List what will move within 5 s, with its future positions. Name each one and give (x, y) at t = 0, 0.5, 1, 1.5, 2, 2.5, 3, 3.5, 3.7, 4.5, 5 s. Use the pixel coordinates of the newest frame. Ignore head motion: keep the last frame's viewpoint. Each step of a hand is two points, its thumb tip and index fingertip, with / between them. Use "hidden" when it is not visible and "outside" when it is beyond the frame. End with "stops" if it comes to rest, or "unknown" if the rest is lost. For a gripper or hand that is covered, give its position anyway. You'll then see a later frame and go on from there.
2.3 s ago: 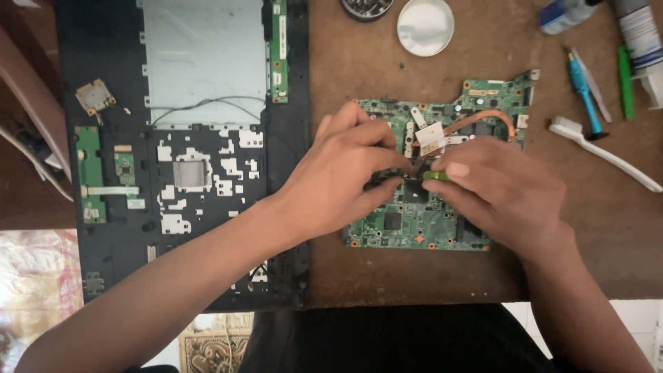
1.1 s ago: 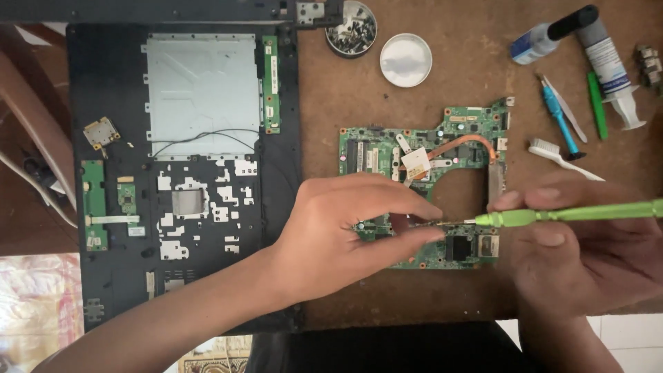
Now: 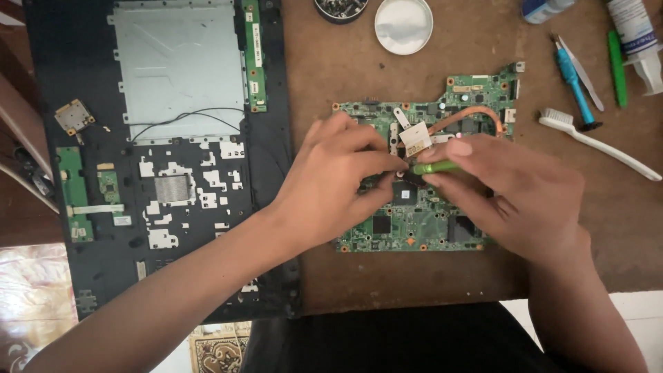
green precision screwdriver: (440, 166) (434, 170) (432, 175) (436, 177) (436, 178) (437, 176) (435, 174) (437, 170) (457, 164) (526, 188) (506, 192)
left hand: (393, 175)/(404, 167) (380, 173)/(402, 169) (379, 173)/(396, 164) (361, 153)/(387, 119) (365, 157)/(384, 126) (368, 162)/(387, 151) (390, 181)/(392, 179) (393, 180)/(394, 174) (395, 181)/(393, 175) (409, 191)/(411, 170) (406, 184)/(400, 177)
right hand: (430, 177)/(454, 147) (427, 180)/(447, 155) (427, 182)/(442, 163) (430, 187)/(452, 162) (428, 183)/(449, 160) (430, 185)/(450, 159) (425, 180)/(449, 158) (425, 177)/(452, 152) (440, 173)/(480, 136) (484, 186)/(487, 163) (466, 196)/(466, 168)

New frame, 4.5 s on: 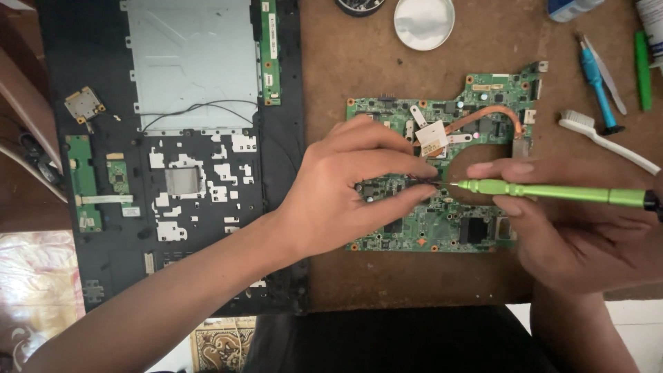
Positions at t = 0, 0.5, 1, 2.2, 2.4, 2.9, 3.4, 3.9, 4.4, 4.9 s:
green precision screwdriver: (554, 193) (533, 196) (519, 141) (476, 93) (475, 93) (473, 94) (473, 95) (481, 91) (476, 92) (463, 105)
left hand: (430, 192)/(433, 171) (426, 184)/(421, 177) (425, 143)/(413, 144) (407, 116)/(418, 99) (409, 117)/(417, 100) (409, 117)/(416, 98) (409, 113)/(417, 97) (408, 111)/(414, 97) (415, 111)/(420, 96) (416, 112)/(417, 98)
right hand: (508, 189)/(513, 165) (489, 199)/(491, 170) (476, 150)/(581, 91) (458, 112)/(505, 52) (458, 111)/(504, 52) (459, 108)/(495, 55) (461, 107)/(499, 54) (466, 109)/(510, 49) (457, 109)/(506, 55) (449, 110)/(479, 71)

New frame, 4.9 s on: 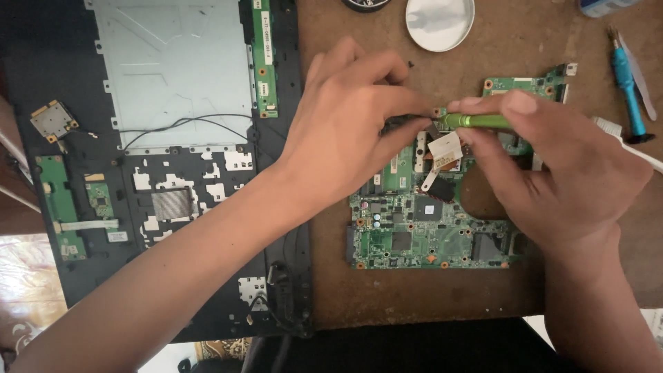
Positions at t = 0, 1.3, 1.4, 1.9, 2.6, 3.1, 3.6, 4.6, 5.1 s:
green precision screwdriver: (483, 121) (467, 113) (468, 113) (474, 115) (469, 116) (472, 111) (609, 68) outside (597, 151)
left hand: (427, 123)/(429, 108) (425, 125)/(416, 115) (425, 124)/(420, 112) (425, 128)/(422, 112) (418, 126)/(419, 110) (418, 124)/(414, 116) (404, 108)/(413, 98) (413, 67)/(401, 66) (422, 191)/(425, 194)
right hand: (464, 123)/(507, 88) (446, 121)/(483, 85) (453, 118)/(492, 81) (454, 123)/(497, 84) (453, 122)/(486, 90) (445, 118)/(487, 74) (544, 73)/(555, 59) (640, 129)/(642, 117) (554, 158)/outside

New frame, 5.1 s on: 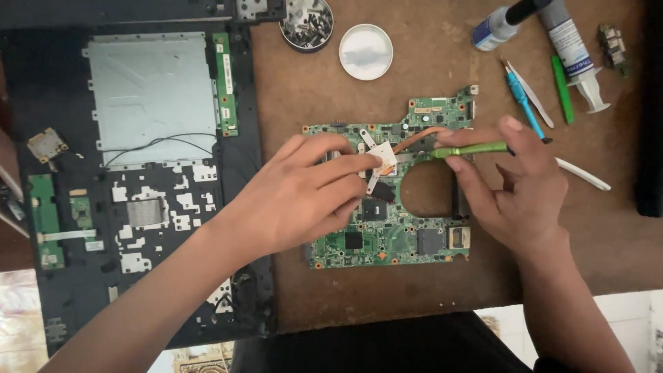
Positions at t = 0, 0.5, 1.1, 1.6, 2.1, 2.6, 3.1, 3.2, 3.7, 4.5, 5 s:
green precision screwdriver: (472, 149) (462, 155) (447, 155) (463, 156) (455, 157) (452, 159) (499, 152) (544, 136) (503, 129) (480, 204) (474, 191)
left hand: (357, 193)/(358, 195) (353, 188)/(356, 185) (350, 185)/(347, 187) (345, 186)/(348, 185) (345, 189)/(346, 184) (344, 185)/(344, 183) (345, 185)/(344, 184) (344, 187)/(345, 186) (347, 188)/(343, 189) (354, 198)/(368, 204) (355, 196)/(367, 200)
right hand: (454, 160)/(507, 119) (450, 163)/(492, 127) (435, 163)/(460, 141) (432, 157)/(485, 131) (444, 163)/(490, 139) (434, 160)/(479, 144) (461, 144)/(471, 159) (509, 137)/(498, 145) (491, 157)/(467, 149) (457, 199)/(426, 194) (444, 185)/(416, 180)

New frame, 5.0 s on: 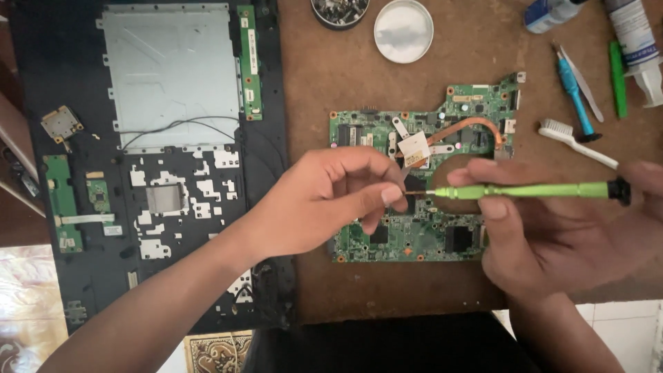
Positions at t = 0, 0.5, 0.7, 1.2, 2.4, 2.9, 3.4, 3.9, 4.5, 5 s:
green precision screwdriver: (526, 191) (515, 165) (496, 166) (450, 173) (441, 182) (442, 184) (446, 174) (450, 171) (447, 189) (448, 187)
left hand: (395, 191)/(406, 195) (396, 190)/(406, 191) (400, 195)/(403, 189) (406, 187)/(402, 185) (370, 187)/(402, 189) (372, 189)/(405, 189) (372, 188)/(404, 185) (376, 188)/(402, 186) (400, 197)/(401, 186) (391, 189)/(400, 184)
right hand: (491, 182)/(459, 175) (473, 171)/(497, 139) (461, 169)/(467, 142) (430, 187)/(457, 139) (425, 197)/(445, 157) (424, 196)/(447, 155) (427, 189)/(456, 139) (436, 186)/(464, 139) (425, 202)/(452, 160) (424, 198)/(456, 158)

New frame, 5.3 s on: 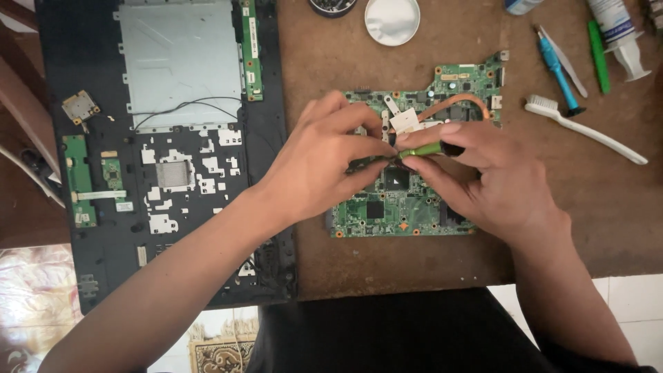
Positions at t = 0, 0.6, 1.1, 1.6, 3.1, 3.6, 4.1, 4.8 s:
left hand: (385, 167)/(390, 156) (394, 159)/(394, 154) (394, 157)/(391, 154) (394, 164)/(391, 154) (385, 159)/(393, 154) (383, 163)/(392, 156) (393, 165)/(397, 155) (388, 162)/(395, 156)
right hand: (410, 167)/(428, 125) (412, 166)/(418, 127) (418, 169)/(430, 127) (408, 175)/(437, 138) (413, 165)/(434, 125) (413, 169)/(437, 132) (418, 168)/(440, 134) (413, 170)/(440, 136)

